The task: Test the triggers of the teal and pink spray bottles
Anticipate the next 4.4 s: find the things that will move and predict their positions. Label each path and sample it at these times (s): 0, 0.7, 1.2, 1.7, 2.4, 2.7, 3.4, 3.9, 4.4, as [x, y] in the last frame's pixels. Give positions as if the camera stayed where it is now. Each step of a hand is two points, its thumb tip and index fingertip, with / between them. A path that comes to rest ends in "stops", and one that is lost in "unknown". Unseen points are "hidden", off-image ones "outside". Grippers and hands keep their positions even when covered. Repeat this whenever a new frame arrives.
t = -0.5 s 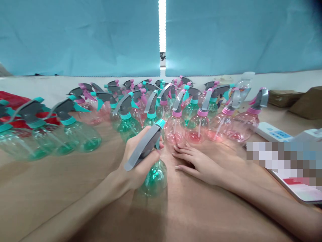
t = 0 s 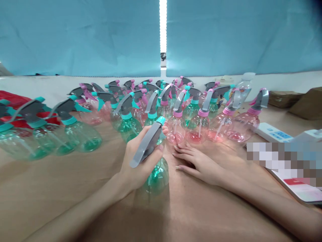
left hand: [161, 148]/[164, 136] [162, 145]/[165, 136] [160, 146]/[159, 144] [159, 147]/[160, 145] [164, 146]/[170, 132] [159, 150]/[168, 137] [160, 145]/[168, 132] [162, 146]/[167, 125] [162, 146]/[168, 131]

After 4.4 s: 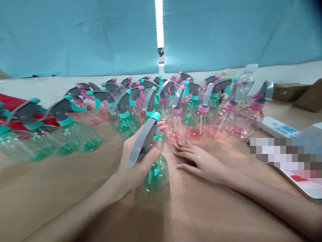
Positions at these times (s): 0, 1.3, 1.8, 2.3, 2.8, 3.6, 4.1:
left hand: [160, 144]/[166, 128] [159, 145]/[164, 135] [158, 149]/[158, 147] [161, 144]/[164, 130] [163, 145]/[164, 129] [163, 147]/[171, 125] [161, 148]/[167, 134]

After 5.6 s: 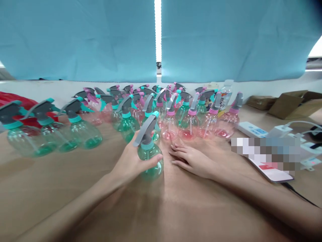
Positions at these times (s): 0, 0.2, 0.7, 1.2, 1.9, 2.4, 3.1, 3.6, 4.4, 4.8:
teal spray bottle with grey trigger head: [149, 149] [150, 151] [96, 150] [105, 131] [107, 127] [106, 124] stops
teal spray bottle with grey trigger head: [128, 120] [128, 120] [129, 123] [130, 124] [130, 125] [126, 142] [146, 171] [154, 153] stops
left hand: [160, 153]/[155, 132] [160, 157]/[153, 145] [105, 150]/[98, 141] [113, 132]/[102, 126] [114, 128]/[103, 120] [114, 149]/[104, 130] [155, 153]/[157, 139] [164, 140]/[167, 134] [162, 141]/[164, 138] [162, 142]/[165, 134]
right hand: [173, 163]/[168, 155] [173, 157]/[170, 157] [127, 134]/[132, 121] [119, 125]/[131, 115] [121, 127]/[128, 121] [117, 147]/[125, 139] [167, 169]/[163, 158] [173, 167]/[167, 150] [172, 165]/[166, 150] unknown

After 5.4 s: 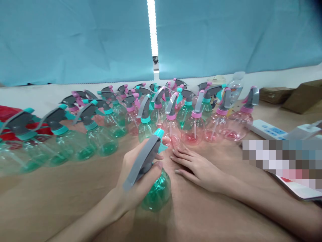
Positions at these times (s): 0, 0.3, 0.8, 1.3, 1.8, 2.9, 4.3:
left hand: [160, 160]/[166, 146] [160, 161]/[165, 148] [161, 160]/[165, 147] [162, 162]/[166, 149] [159, 162]/[162, 152] unknown

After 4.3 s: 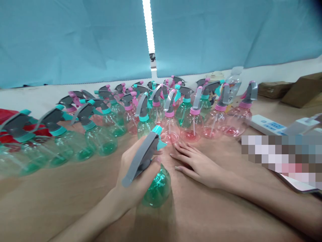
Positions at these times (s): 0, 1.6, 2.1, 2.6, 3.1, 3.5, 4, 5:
left hand: [159, 157]/[160, 156] [159, 159]/[161, 157] [160, 156]/[157, 163] [161, 158]/[166, 147] unknown

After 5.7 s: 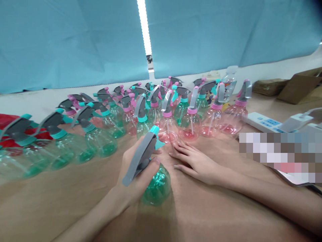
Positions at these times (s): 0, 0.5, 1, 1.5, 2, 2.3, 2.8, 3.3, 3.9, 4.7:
left hand: [159, 160]/[161, 148] [158, 159]/[157, 157] [157, 159]/[155, 156] [157, 159]/[155, 155] [157, 159]/[156, 156] [157, 159]/[155, 158] [158, 161]/[157, 155] [159, 160]/[155, 156] [159, 157]/[156, 158] [159, 162]/[146, 140]

